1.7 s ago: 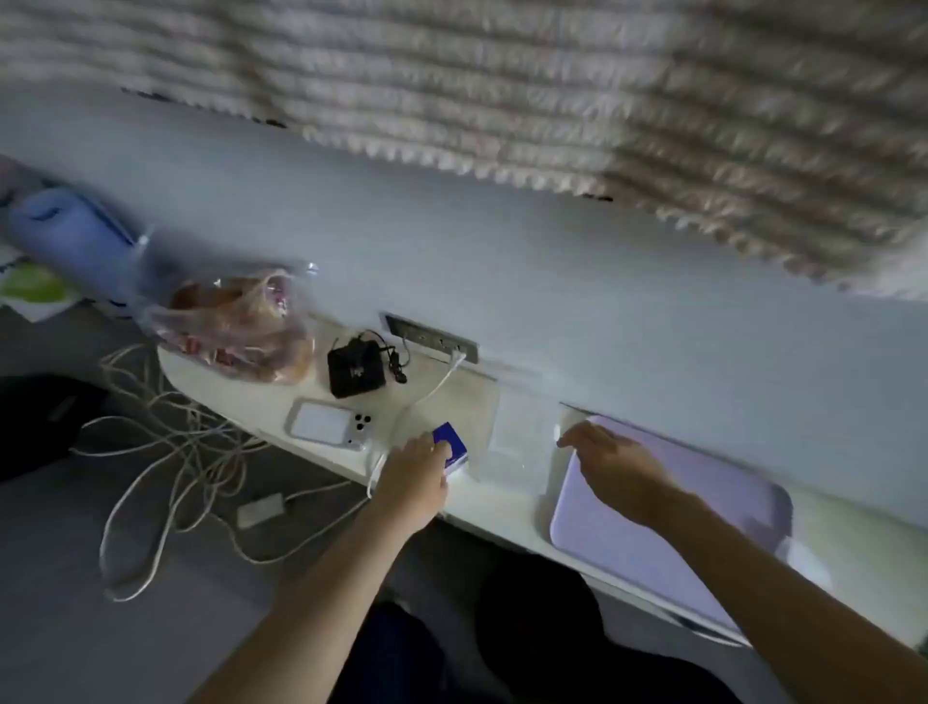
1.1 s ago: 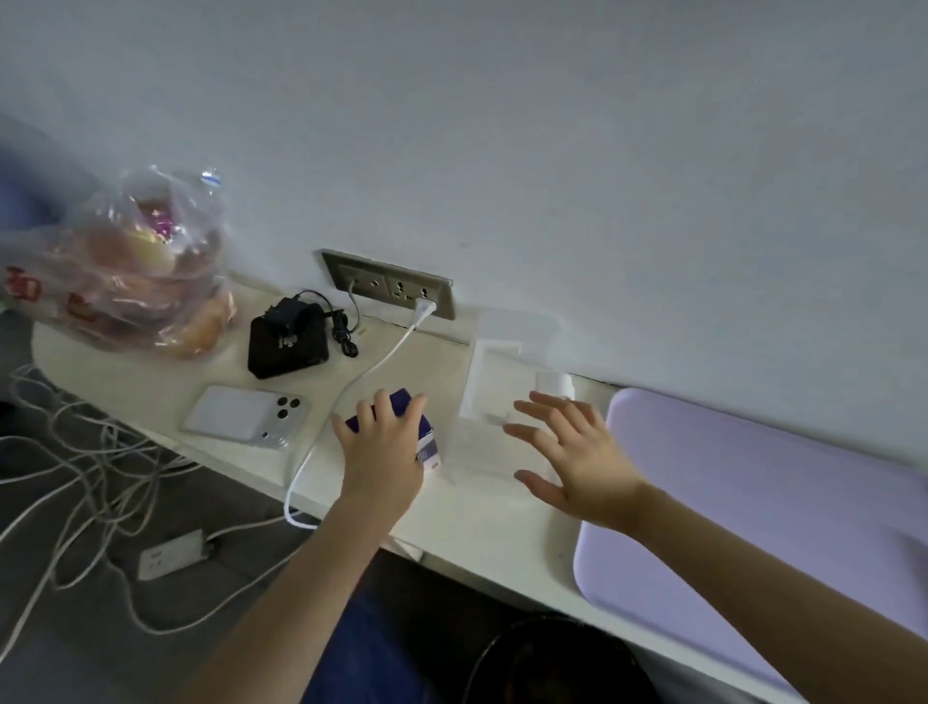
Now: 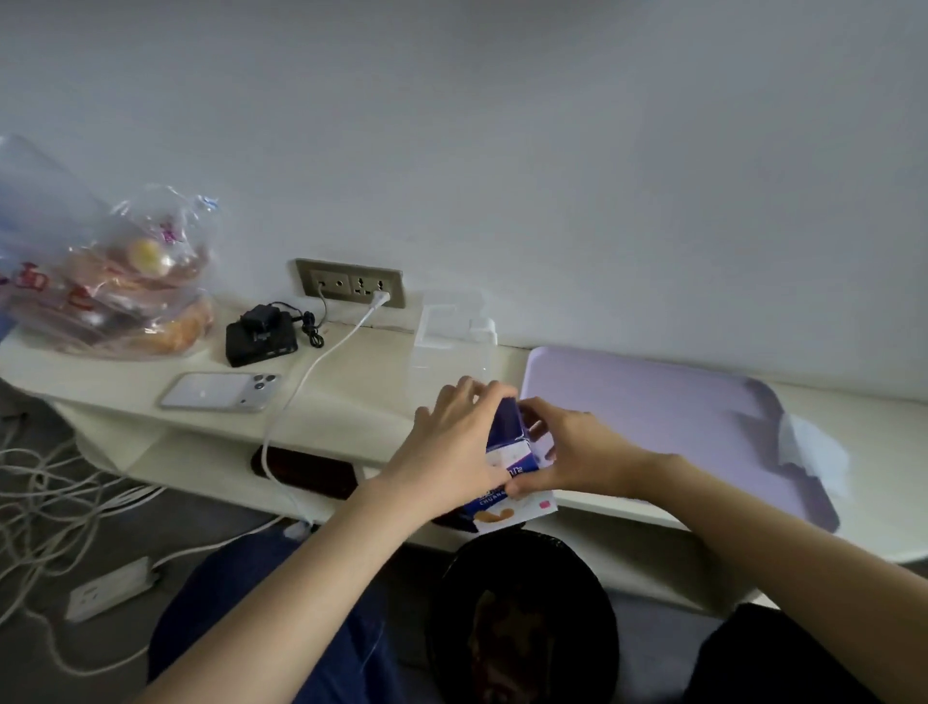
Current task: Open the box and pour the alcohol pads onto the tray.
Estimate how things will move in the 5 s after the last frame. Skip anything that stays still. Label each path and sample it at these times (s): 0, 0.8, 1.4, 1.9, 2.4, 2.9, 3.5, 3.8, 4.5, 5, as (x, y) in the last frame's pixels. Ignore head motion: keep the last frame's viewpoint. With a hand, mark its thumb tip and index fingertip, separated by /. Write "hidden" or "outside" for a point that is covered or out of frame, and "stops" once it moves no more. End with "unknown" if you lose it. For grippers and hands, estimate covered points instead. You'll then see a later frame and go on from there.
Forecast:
blue and white cardboard box: (506, 472) (551, 407) (545, 389) (528, 387) (496, 387) (485, 384) (491, 383) (494, 375) (484, 380) (479, 382)
single blue and white pad packet: hidden (535, 381) (516, 360) (505, 344) (482, 365) (479, 335) (538, 353) (541, 379) stops
left hand: (513, 457)/(515, 389) (529, 348)/(525, 350) (506, 346)/(504, 321) (444, 391)/(468, 368) (446, 342)/(459, 321) (453, 335)/(459, 331) (458, 345)/(463, 340) (457, 331)/(467, 330) (473, 352)/(450, 332) (443, 366)/(424, 334)
right hand: (503, 484)/(502, 408) (560, 429)/(566, 369) (558, 416)/(558, 357) (538, 406)/(540, 357) (513, 406)/(505, 358) (481, 347)/(481, 346) (545, 351)/(543, 369) (540, 354)/(540, 331) (522, 334)/(516, 349) (516, 351)/(510, 339)

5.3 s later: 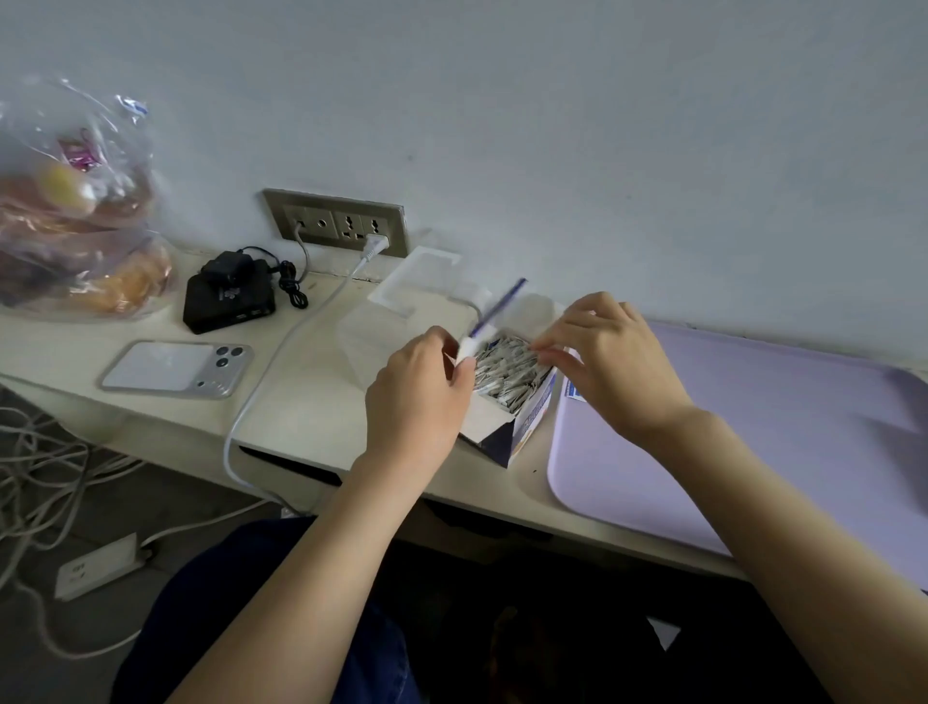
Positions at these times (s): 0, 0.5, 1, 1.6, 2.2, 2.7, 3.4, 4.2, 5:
blue and white cardboard box: (506, 386) (511, 389) (521, 380) (530, 379) (556, 371) (563, 373) (569, 392) (576, 378) (581, 388)
few blue and white pad packets: hidden hidden hidden (548, 347) (716, 363) (658, 340) hidden hidden hidden
bunch of pad packets: hidden hidden hidden hidden hidden hidden hidden (712, 355) (757, 368)
left hand: (463, 346)/(450, 351) (474, 353)/(455, 373) (497, 343)/(477, 369) (504, 339)/(483, 361) (516, 337)/(496, 359) (528, 344)/(509, 360) (562, 363)/(540, 376) (545, 353)/(522, 365) (564, 356)/(542, 368)
right hand: (547, 354)/(541, 354) (536, 358)/(533, 360) (554, 358)/(548, 364) (560, 334)/(575, 338) (729, 337)/(726, 333) (678, 333)/(671, 313) (586, 389)/(582, 380) (739, 347)/(731, 316) (601, 388)/(595, 372)

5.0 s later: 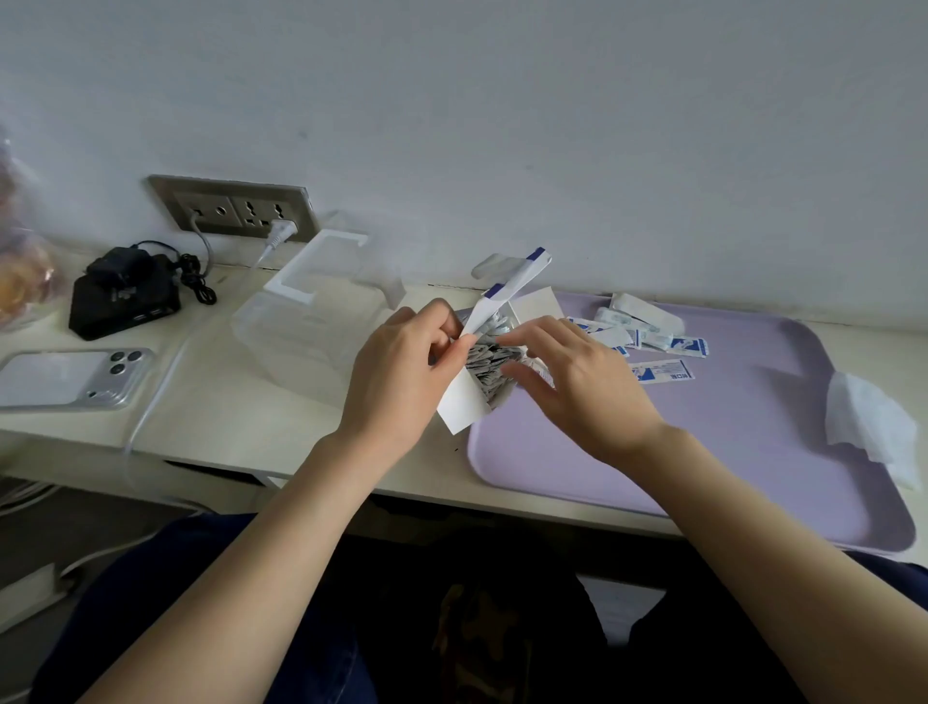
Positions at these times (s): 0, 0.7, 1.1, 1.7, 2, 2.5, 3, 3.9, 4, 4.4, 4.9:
blue and white cardboard box: (484, 363) (485, 381) (489, 368) (492, 370) (491, 365) (501, 365) (497, 370) (480, 383) (478, 379) (489, 368) (517, 381)
bunch of pad packets: hidden hidden hidden (514, 334) (563, 326) (654, 358) (623, 357) hidden hidden hidden hidden
bunch of pad packets: hidden hidden hidden hidden hidden hidden hidden hidden (492, 352) (617, 305) (721, 439)
left hand: (467, 332)/(442, 346) (482, 347)/(460, 358) (472, 337)/(449, 354) (477, 338)/(457, 353) (476, 337)/(457, 348) (476, 339)/(460, 351) (468, 340)/(450, 356) (472, 341)/(446, 355) (464, 337)/(440, 351) (464, 339)/(447, 350) (478, 343)/(458, 356)
right hand: (505, 361)/(503, 345) (509, 356)/(514, 368) (531, 342)/(530, 351) (540, 328)/(547, 335) (616, 308)/(610, 305) (687, 312)/(708, 331) (670, 307)/(648, 281) (499, 361)/(508, 374) (509, 345)/(521, 356) (656, 311)/(680, 349) (710, 354)/(711, 295)

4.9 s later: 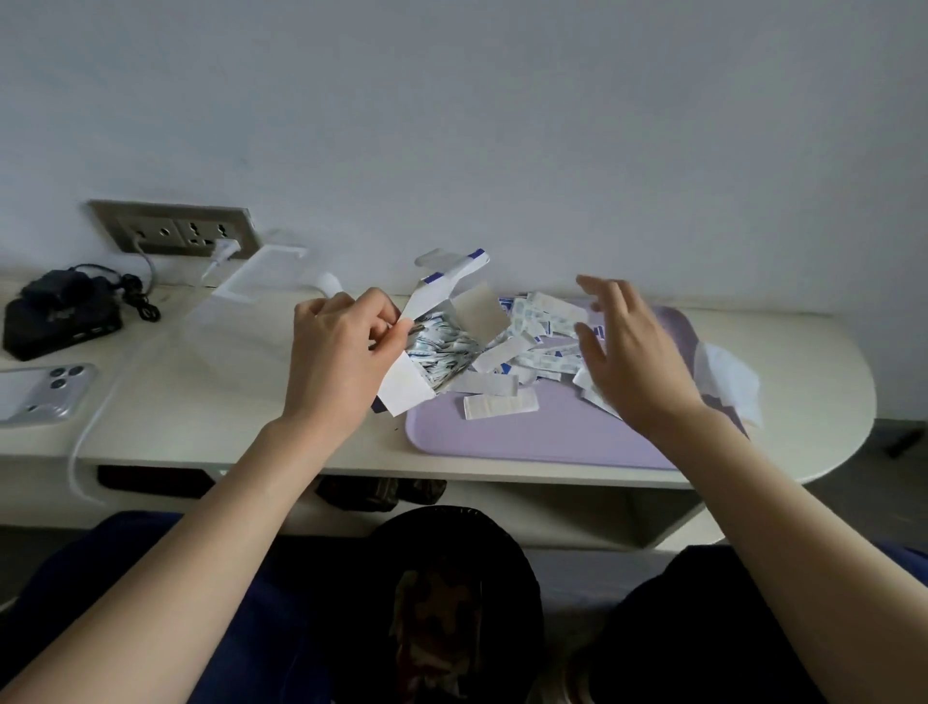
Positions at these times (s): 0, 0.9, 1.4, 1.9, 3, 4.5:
blue and white cardboard box: (435, 350) (495, 393) (478, 352) (485, 319) (487, 336) (478, 369)
bunch of pad packets: hidden (519, 356) (555, 308) hidden hidden hidden
left hand: (402, 321)/(386, 332) (482, 335)/(461, 353) (467, 298)/(446, 312) (457, 280)/(445, 288) (472, 292)/(458, 302) (492, 324)/(478, 335)
right hand: (582, 321)/(580, 276) (537, 338)/(552, 339) (596, 281)/(607, 296) (608, 272)/(598, 267) (510, 304)/(529, 315) (490, 367)/(482, 363)

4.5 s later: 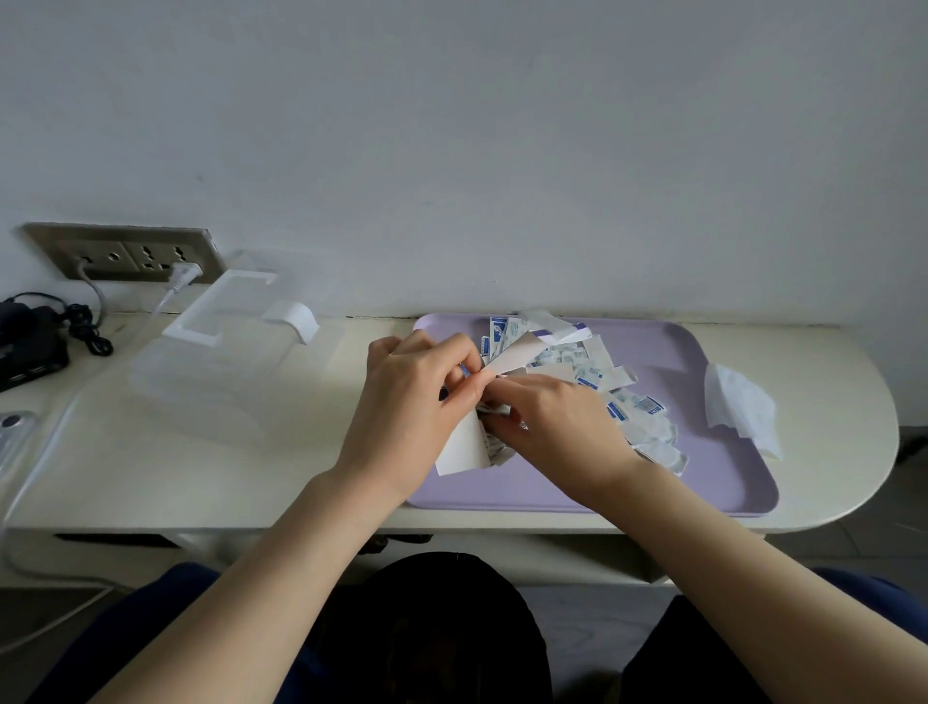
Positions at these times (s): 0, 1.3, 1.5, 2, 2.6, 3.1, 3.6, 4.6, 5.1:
blue and white cardboard box: (473, 421) (479, 391) (483, 414) (488, 418) (448, 363) (489, 416) (488, 416) (406, 362) (435, 367)
bunch of pad packets: hidden hidden hidden hidden hidden hidden hidden (500, 340) (570, 328)
left hand: (488, 368)/(472, 381) (459, 352)/(450, 367) (478, 360)/(465, 375) (491, 361)/(473, 376) (423, 320)/(412, 338) (490, 359)/(473, 373) (489, 356)/(470, 373) (382, 308)/(368, 329) (414, 316)/(404, 336)
right hand: (486, 414)/(477, 408) (566, 346)/(563, 305) (503, 388)/(495, 369) (496, 408)/(499, 406) (621, 334)/(616, 370) (504, 394)/(488, 381) (493, 383)/(510, 386) (537, 305)/(531, 308) (618, 312)/(581, 264)

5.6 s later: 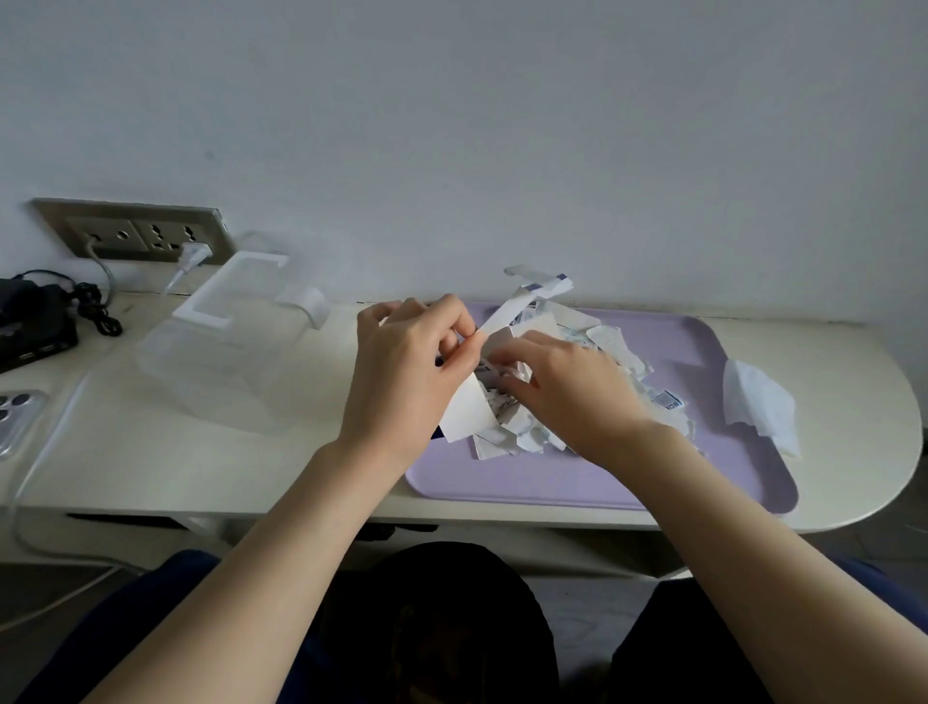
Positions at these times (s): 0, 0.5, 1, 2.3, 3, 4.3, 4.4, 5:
blue and white cardboard box: (477, 389) (475, 383) (508, 382) (530, 394) (498, 369) (453, 342) (446, 344) (451, 353)
bunch of pad packets: hidden (519, 344) (648, 374) hidden hidden hidden hidden hidden
bunch of pad packets: hidden hidden hidden hidden hidden (548, 303) (550, 307) (556, 278)
left hand: (478, 328)/(461, 344) (471, 328)/(457, 346) (493, 335)/(483, 350) (529, 336)/(513, 354) (476, 320)/(463, 339) (430, 292)/(416, 309) (422, 289)/(407, 306) (428, 302)/(417, 317)
right hand: (493, 367)/(484, 353) (550, 314)/(568, 330) (726, 348)/(697, 290) (544, 355)/(550, 361) (631, 324)/(634, 286) (574, 305)/(591, 317) (570, 310)/(586, 324) (590, 287)/(579, 292)

